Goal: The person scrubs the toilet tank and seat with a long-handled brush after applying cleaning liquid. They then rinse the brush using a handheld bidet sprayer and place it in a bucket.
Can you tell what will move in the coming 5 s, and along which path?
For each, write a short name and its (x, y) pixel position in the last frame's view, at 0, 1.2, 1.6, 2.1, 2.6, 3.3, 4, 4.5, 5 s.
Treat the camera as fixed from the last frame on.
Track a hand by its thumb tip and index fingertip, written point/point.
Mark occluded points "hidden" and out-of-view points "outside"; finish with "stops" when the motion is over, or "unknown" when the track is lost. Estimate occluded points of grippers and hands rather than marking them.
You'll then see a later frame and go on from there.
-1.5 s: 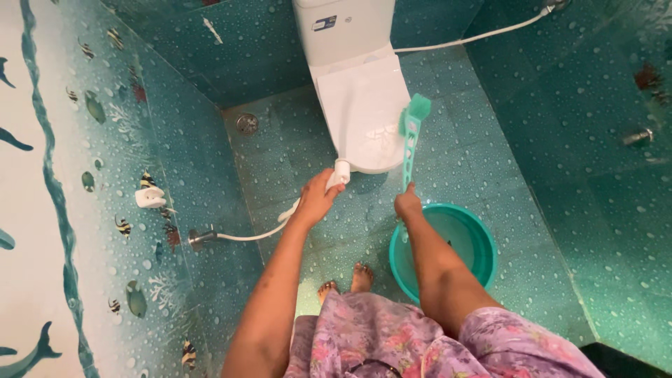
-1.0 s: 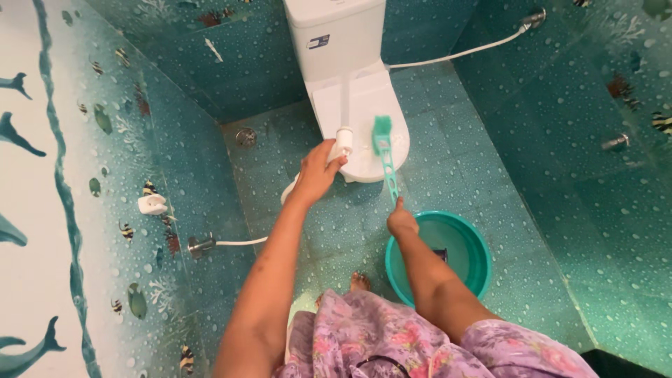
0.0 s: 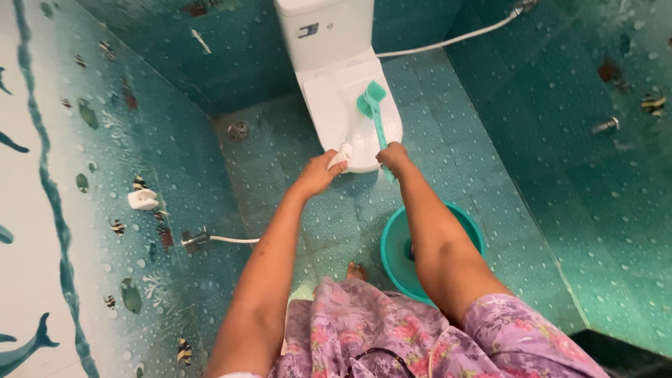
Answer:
teal long-handled toilet brush: (378, 124) (394, 128) (352, 144) (357, 167) (376, 157) (196, 160) (166, 113) (162, 107) (164, 107)
white handheld bidet sprayer with hose: (340, 158) (316, 145) (328, 160) (351, 154) (338, 181) (155, 219) (88, 157) (51, 132) (61, 136)
left hand: (344, 162)/(337, 155) (325, 153)/(316, 149) (333, 163)/(328, 158) (355, 165)/(348, 153) (339, 187)/(332, 183) (169, 227)/(163, 224) (97, 160)/(99, 158) (61, 137)/(68, 139) (73, 142)/(78, 144)
right hand: (378, 158)/(381, 159) (395, 178)/(400, 165) (383, 187)/(382, 169) (384, 206)/(382, 194) (399, 208)/(402, 190) (219, 175)/(214, 185) (183, 168)/(183, 157) (182, 160)/(180, 142) (163, 130)/(161, 134)

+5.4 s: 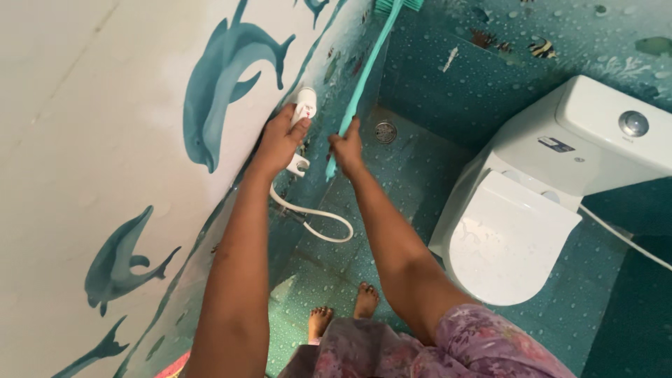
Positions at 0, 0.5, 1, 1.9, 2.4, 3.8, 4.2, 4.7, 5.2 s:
teal long-handled toilet brush: (361, 84) (342, 141) (335, 173) (333, 197) (373, 101) (286, 254) (278, 257) (309, 253) (282, 246)
white handheld bidet sprayer with hose: (303, 107) (296, 114) (287, 122) (308, 145) (298, 140) (206, 250) (198, 267) (211, 264) (221, 258)
left hand: (308, 121)/(306, 118) (303, 124)/(299, 122) (294, 136)/(289, 135) (313, 155)/(307, 150) (302, 153)/(296, 149) (214, 262)/(210, 255) (206, 280)/(202, 269) (221, 275)/(216, 268) (231, 268)/(225, 261)
right hand: (331, 137)/(354, 113) (313, 173)/(323, 160) (307, 214)/(317, 205) (320, 223)/(322, 226) (356, 129)/(358, 131) (269, 329)/(283, 303) (255, 311)/(268, 290) (305, 313)/(322, 287) (275, 314)/(291, 284)

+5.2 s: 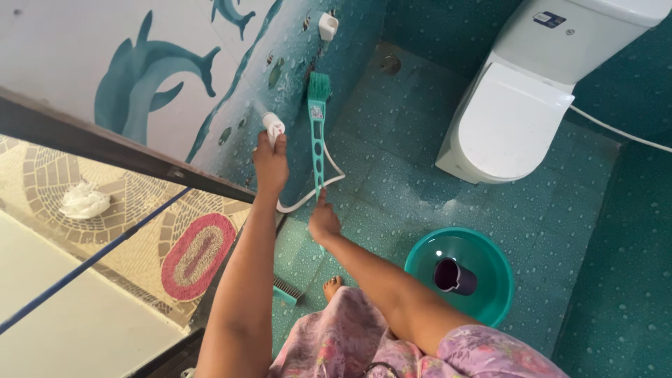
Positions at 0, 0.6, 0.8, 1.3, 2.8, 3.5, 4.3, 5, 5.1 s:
teal long-handled toilet brush: (318, 147) (332, 157) (325, 180) (317, 139) (342, 116) (370, 143) (341, 138) (340, 139) (338, 149)
white handheld bidet sprayer with hose: (273, 128) (275, 123) (272, 123) (269, 124) (276, 117) (302, 120) (277, 129) (264, 124) (264, 129)
left hand: (282, 135)/(275, 134) (283, 130)/(277, 131) (281, 130)/(275, 130) (277, 131)/(271, 131) (284, 125)/(278, 123) (308, 128)/(303, 130) (284, 134)/(278, 136) (272, 129)/(274, 136) (271, 130)/(273, 136)
right hand: (316, 209)/(328, 183) (324, 203)/(326, 198) (329, 212)/(323, 211) (312, 149)/(313, 154) (353, 120)/(357, 122) (388, 206)/(390, 174) (366, 200)/(365, 170) (342, 171)/(342, 159) (340, 176)/(339, 165)

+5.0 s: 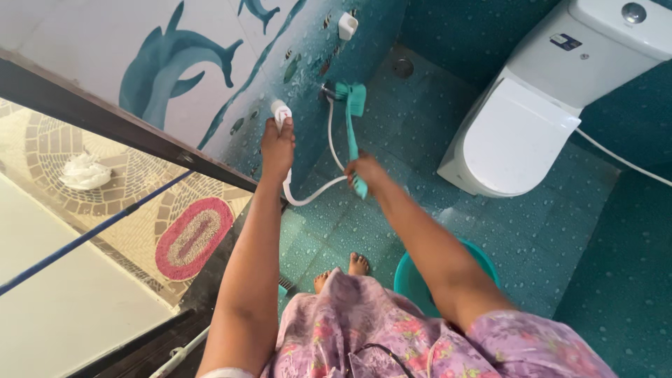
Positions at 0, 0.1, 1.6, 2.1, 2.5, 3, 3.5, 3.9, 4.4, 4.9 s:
teal long-handled toilet brush: (352, 136) (349, 146) (376, 172) (378, 186) (351, 184) (291, 215) (349, 224) (312, 204) (309, 183) (333, 148)
white handheld bidet sprayer with hose: (281, 114) (281, 119) (300, 149) (274, 187) (279, 166) (274, 173) (261, 180) (268, 181) (270, 189) (271, 184)
left hand: (289, 120)/(289, 127) (288, 121)/(288, 128) (303, 152)/(301, 155) (277, 193)/(279, 197) (281, 179)/(283, 185) (279, 180)/(279, 180) (263, 186)/(265, 189) (271, 187)/(271, 186) (273, 197)/(270, 201) (276, 191)/(278, 189)
right hand: (351, 169)/(352, 157) (349, 174)/(348, 162) (374, 219)/(384, 191) (368, 209)/(372, 208) (350, 211)/(352, 206) (287, 227)/(287, 230) (365, 242)/(365, 244) (306, 211)/(305, 214) (294, 192)/(296, 197) (305, 222)/(322, 194)

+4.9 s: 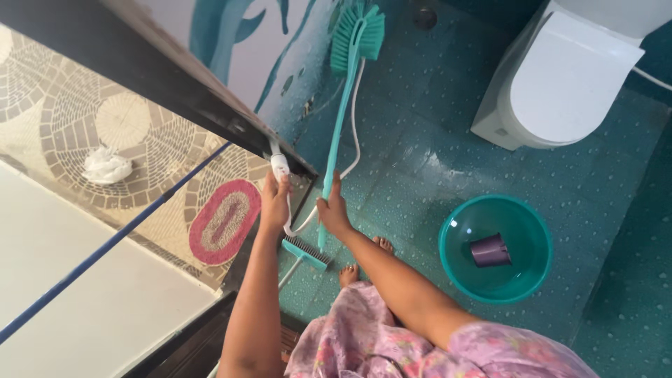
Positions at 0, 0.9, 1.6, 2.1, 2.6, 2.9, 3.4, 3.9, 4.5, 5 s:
teal long-handled toilet brush: (339, 121) (320, 153) (348, 128) (331, 122) (318, 155) (317, 130) (331, 119) (355, 43) (345, 37) (332, 28)
white handheld bidet sprayer with hose: (279, 168) (293, 133) (288, 143) (279, 145) (275, 138) (281, 116) (276, 98) (274, 74) (275, 40) outside
left hand: (286, 176)/(287, 172) (298, 142)/(295, 142) (292, 150)/(285, 142) (285, 150)/(282, 145) (281, 143)/(276, 141) (285, 132)/(276, 119) (284, 110)/(282, 109) (287, 79)/(283, 78) (285, 49)/(283, 54) (288, 12)/(287, 15)
right hand: (319, 202)/(334, 171) (303, 176)/(301, 173) (341, 141)/(340, 141) (322, 132)/(322, 133) (305, 160)/(305, 162) (300, 159)/(310, 141) (318, 216)/(336, 178) (333, 124)/(357, 88) (336, 133)/(355, 90) (340, 132)/(353, 90)

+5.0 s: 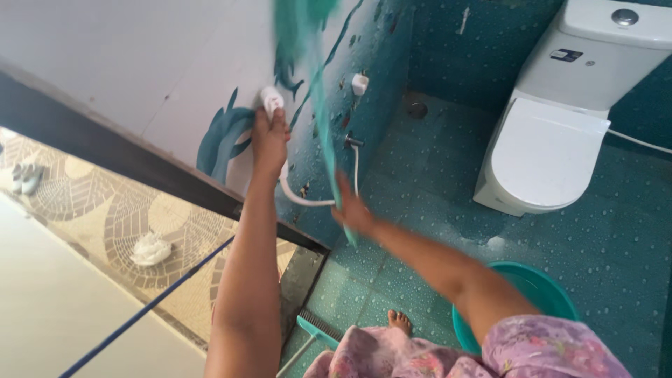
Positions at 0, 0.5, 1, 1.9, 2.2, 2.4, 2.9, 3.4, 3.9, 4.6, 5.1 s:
teal long-handled toilet brush: (322, 116) (347, 57) (351, 144) (344, 132) (359, 196) (371, 193) (551, 305) outside outside outside (564, 179)
white handheld bidet sprayer with hose: (272, 102) (264, 107) (259, 126) (251, 156) (267, 164) (286, 153) (482, 253) (614, 307) (659, 353) (574, 196) (440, 171)
left hand: (279, 109)/(280, 111) (271, 111)/(271, 113) (260, 5)/(258, 15) (262, 164)/(260, 164) (276, 167)/(276, 169) (295, 161)/(294, 162) (478, 260)/(480, 244) (601, 312)/(618, 300) (639, 348)/(666, 340) (580, 222)/(575, 190) (450, 195)/(444, 145)
right hand: (338, 196)/(345, 160) (339, 90)/(355, 42) (361, 222)/(367, 183) (345, 213)/(353, 170) (373, 258)/(371, 222) (393, 260)/(389, 222) (529, 348)/(541, 348) outside outside outside (564, 241)/(570, 238)

